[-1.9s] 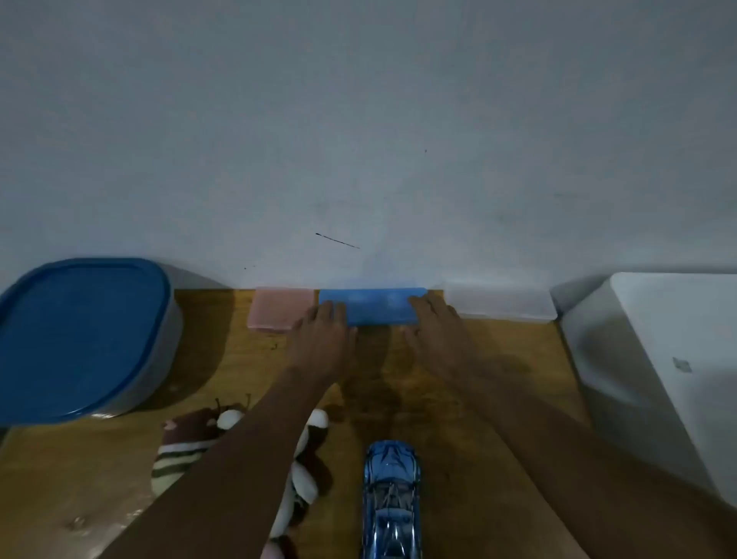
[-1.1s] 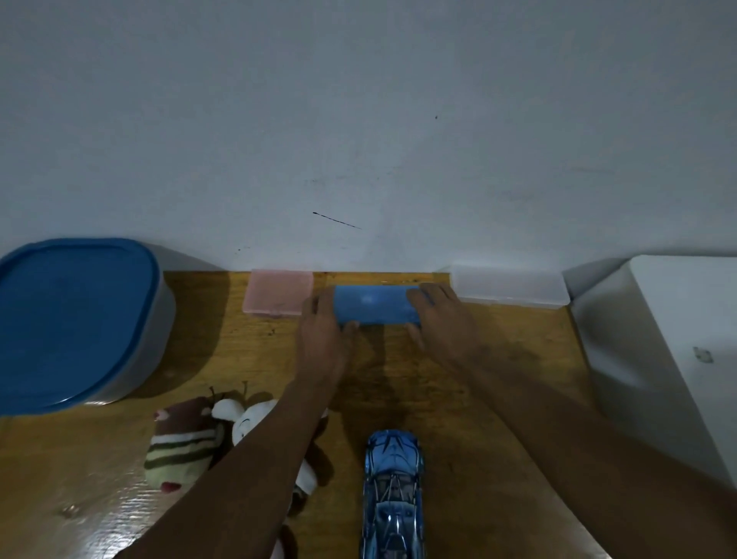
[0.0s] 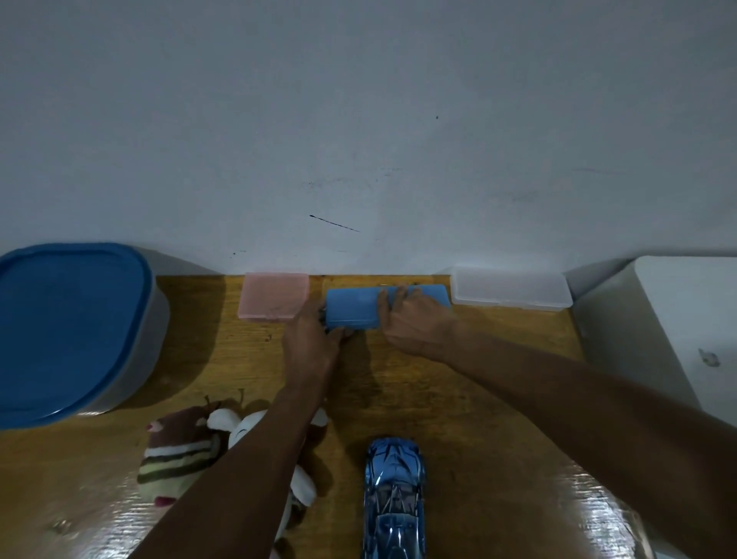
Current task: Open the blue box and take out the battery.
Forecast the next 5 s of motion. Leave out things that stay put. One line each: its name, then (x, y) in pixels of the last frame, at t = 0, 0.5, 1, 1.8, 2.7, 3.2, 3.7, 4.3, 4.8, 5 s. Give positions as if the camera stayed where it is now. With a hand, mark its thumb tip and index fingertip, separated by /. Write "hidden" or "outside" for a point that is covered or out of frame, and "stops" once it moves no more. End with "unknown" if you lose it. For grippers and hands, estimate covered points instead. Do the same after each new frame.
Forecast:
bunch of blue and white batteries: hidden (387, 300) (387, 300) (368, 296) hidden hidden hidden (390, 371) stops
left hand: (346, 329)/(327, 301) (353, 321)/(330, 305) (353, 323)/(327, 295) (349, 322)/(329, 297) (348, 323)/(329, 299) (348, 322)/(333, 300) (349, 319)/(333, 298) (348, 320)/(338, 299) (354, 328)/(333, 259) (350, 327)/(320, 258)
right hand: (387, 305)/(384, 273) (391, 304)/(394, 287) (438, 264)/(446, 255) (382, 313)/(393, 313) (367, 311)/(372, 311) (378, 277)/(393, 308) (365, 378)/(375, 366) (382, 372)/(378, 341) (430, 285)/(446, 258) (436, 294)/(446, 269)

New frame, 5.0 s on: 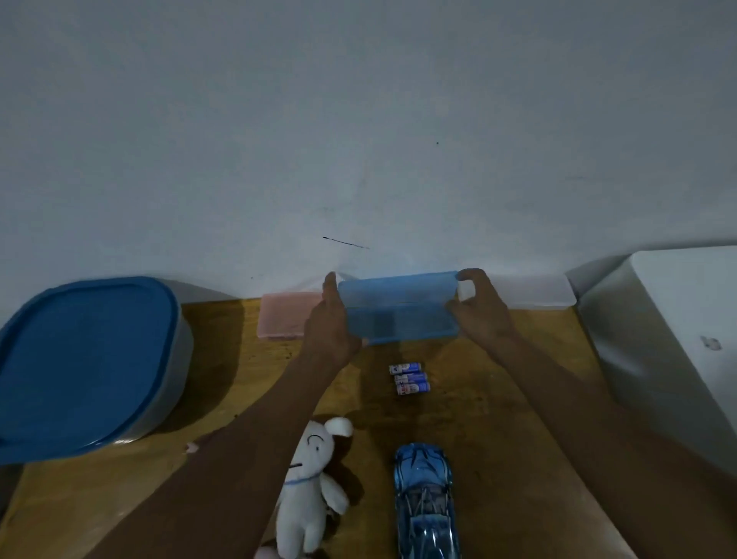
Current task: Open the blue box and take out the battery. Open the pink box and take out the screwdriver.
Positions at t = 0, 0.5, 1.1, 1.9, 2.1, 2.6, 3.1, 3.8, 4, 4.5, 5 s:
small black screwdriver: hidden hidden hidden hidden hidden hidden (290, 348) (286, 348) (285, 348) (288, 343) (308, 341)
left hand: (368, 339)/(335, 275) (366, 325)/(350, 301) (308, 308)/(299, 287) (269, 347)/(271, 332) (267, 347)/(272, 336) (269, 345)/(265, 319) (260, 342)/(271, 330) (254, 344)/(264, 327) (255, 343)/(267, 322) (262, 339)/(273, 333) (258, 341)/(264, 356)
right hand: (447, 301)/(454, 277) (461, 315)/(465, 308) (422, 315)/(420, 304) (308, 343)/(304, 317) (284, 334)/(295, 319) (288, 284)/(296, 286) (300, 299)/(300, 295) (297, 350)/(289, 347) (292, 350)/(290, 346) (287, 347)/(292, 344) (309, 346)/(307, 346)

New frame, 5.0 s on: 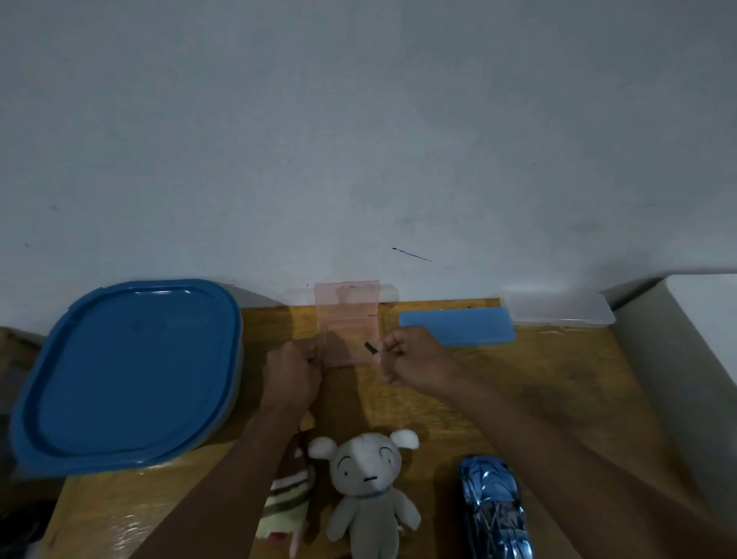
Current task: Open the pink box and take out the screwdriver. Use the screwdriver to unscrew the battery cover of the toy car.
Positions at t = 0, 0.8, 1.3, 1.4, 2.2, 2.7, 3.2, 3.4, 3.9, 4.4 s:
small black screwdriver: (375, 352) (508, 403) (609, 519) (616, 539) (645, 543) outside outside outside outside outside
blue toy car: (496, 515) (496, 515) (499, 521) (486, 511) (508, 522) (543, 517) (605, 553) outside outside outside
left hand: (314, 350)/(323, 365) (390, 370)/(374, 342) (556, 545)/(503, 486) outside/(503, 493) outside/(525, 516) outside/(625, 558) outside/(628, 511) outside/(683, 519) outside outside
right hand: (375, 357)/(375, 356) (506, 407)/(499, 396) (611, 525)/(596, 503) (617, 544)/(601, 526) (645, 548)/(626, 526) outside outside outside outside outside

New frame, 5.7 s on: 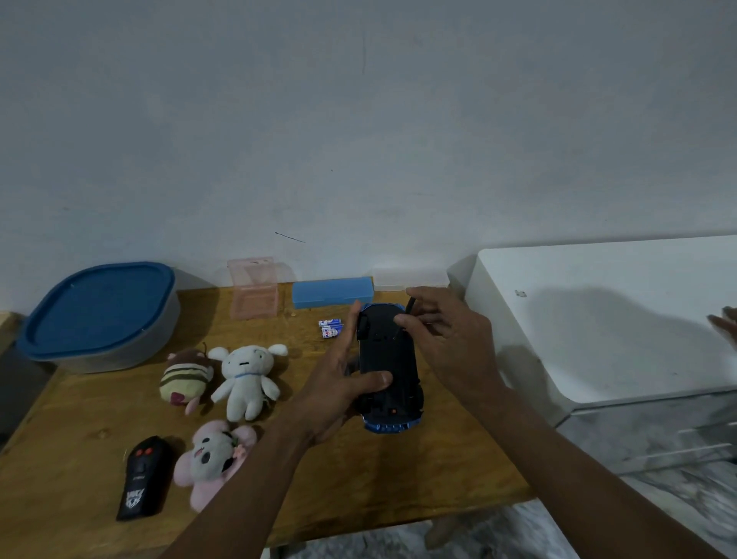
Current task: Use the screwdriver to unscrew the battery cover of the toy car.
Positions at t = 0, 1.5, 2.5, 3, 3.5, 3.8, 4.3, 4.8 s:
small black screwdriver: (409, 311) (412, 303) (408, 298) (420, 311) (470, 380) (487, 438) (486, 432) (490, 440)
blue toy car: (388, 368) (397, 366) (390, 362) (397, 372) (416, 419) (426, 443) (430, 446) (409, 416)
black battery cover: (388, 362) (396, 361) (391, 356) (398, 365) (418, 415) (428, 436) (432, 439) (411, 412)
left hand: (390, 382)/(365, 304) (396, 377)/(372, 304) (391, 376)/(365, 302) (399, 386)/(372, 310) (416, 437)/(395, 363) (428, 458)/(403, 385) (429, 462)/(405, 389) (411, 442)/(384, 361)
right hand: (402, 313)/(408, 291) (409, 303)/(408, 269) (403, 300)/(402, 271) (418, 309)/(416, 280) (462, 372)/(463, 350) (481, 435)/(482, 433) (476, 430)/(479, 432) (411, 387)/(403, 372)

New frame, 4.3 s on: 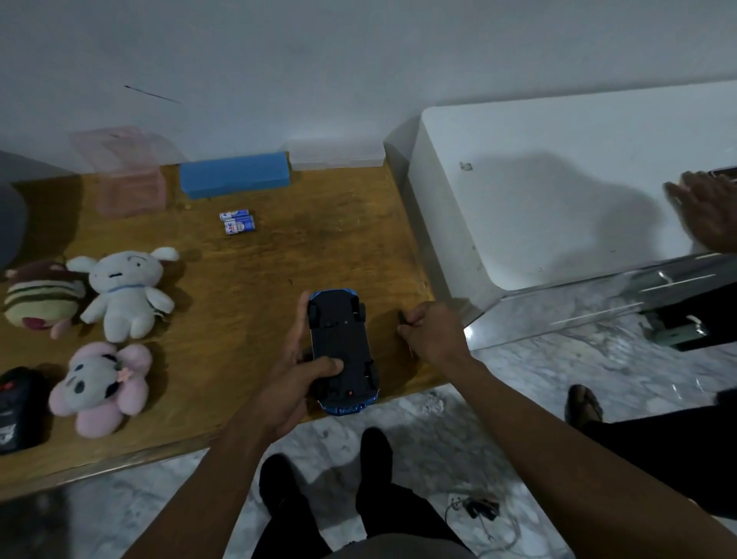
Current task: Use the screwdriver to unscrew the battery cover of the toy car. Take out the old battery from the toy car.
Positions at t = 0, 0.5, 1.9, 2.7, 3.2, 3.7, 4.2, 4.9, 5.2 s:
small black screwdriver: (407, 330) (396, 346) stops
blue toy car: (342, 352) (309, 328) (283, 302) (298, 320) (308, 337) (293, 312) (255, 282) (249, 284) (250, 289)
black battery cover: (342, 346) (306, 326) (272, 298) (377, 322) (379, 352) stops
dark blue AA battery: hidden hidden hidden (295, 302) (305, 320) (286, 294) (263, 262) (237, 260) (269, 255)
dark blue AA battery: hidden hidden hidden (297, 315) (307, 332) (290, 307) (256, 278) (246, 278) (248, 282)
dark blue AA battery: hidden hidden hidden (299, 328) (309, 344) (295, 319) (261, 290) (249, 290) (252, 296)
left hand: (340, 368)/(314, 293) (308, 357)/(279, 265) (283, 352)/(256, 234) (298, 368)/(275, 258) (307, 382)/(282, 278) (299, 362)/(257, 255) (276, 327)/(214, 218) (253, 328)/(218, 217) (256, 333)/(215, 220)
right hand: (401, 325)/(404, 327) (308, 296)/(301, 277) (283, 272)/(263, 262) (389, 299)/(378, 298) (386, 330)/(377, 327) (330, 279)/(323, 279) (288, 255)/(281, 253) (245, 253)/(257, 241) (282, 230)/(272, 225)

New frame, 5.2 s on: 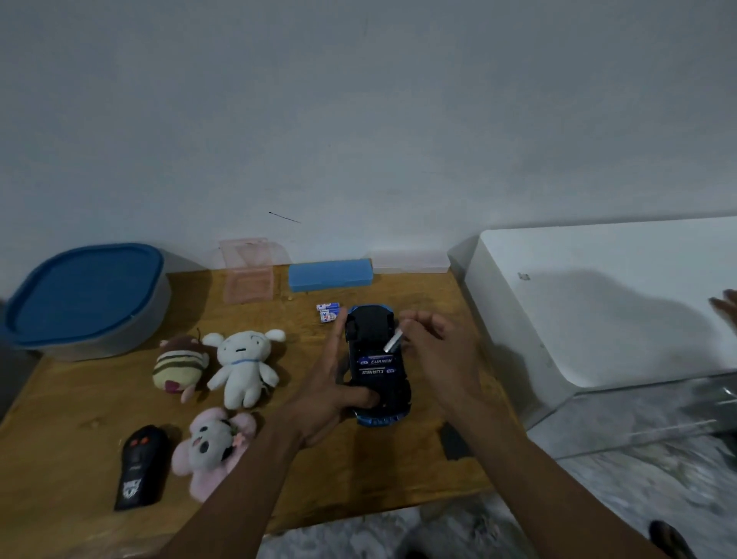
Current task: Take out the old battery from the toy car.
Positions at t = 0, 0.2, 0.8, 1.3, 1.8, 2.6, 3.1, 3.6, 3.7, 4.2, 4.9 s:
blue toy car: (377, 365) (388, 371) (398, 394) (388, 385) (386, 398) (380, 363) (377, 359) (374, 371) (375, 382) (395, 418) (392, 411)
dark blue AA battery: (375, 360) (387, 365) (398, 386) (435, 363) (426, 359) (413, 354) (422, 349) hidden hidden hidden hidden
dark blue AA battery: (378, 371) (388, 376) (388, 384) (388, 390) (386, 382) (383, 370) (377, 362) (389, 353) (428, 359) (459, 419) (496, 392)
left hand: (377, 404)/(356, 310) (389, 410)/(370, 315) (395, 436)/(384, 333) (384, 428)/(369, 327) (377, 439)/(380, 336) (394, 401)/(346, 312) (388, 396)/(346, 305) (377, 411)/(349, 317) (376, 422)/(353, 327) (404, 443)/(372, 369) (389, 421)/(369, 380)
right hand: (406, 320)/(399, 316) (404, 332)/(390, 333) (382, 381)/(386, 376) (416, 318)/(409, 329) (375, 396)/(362, 392) (396, 356)/(399, 366) (387, 349)/(398, 355) (394, 332)/(391, 341) (408, 331)/(409, 342) (439, 382)/(432, 400) (467, 396)/(465, 395)

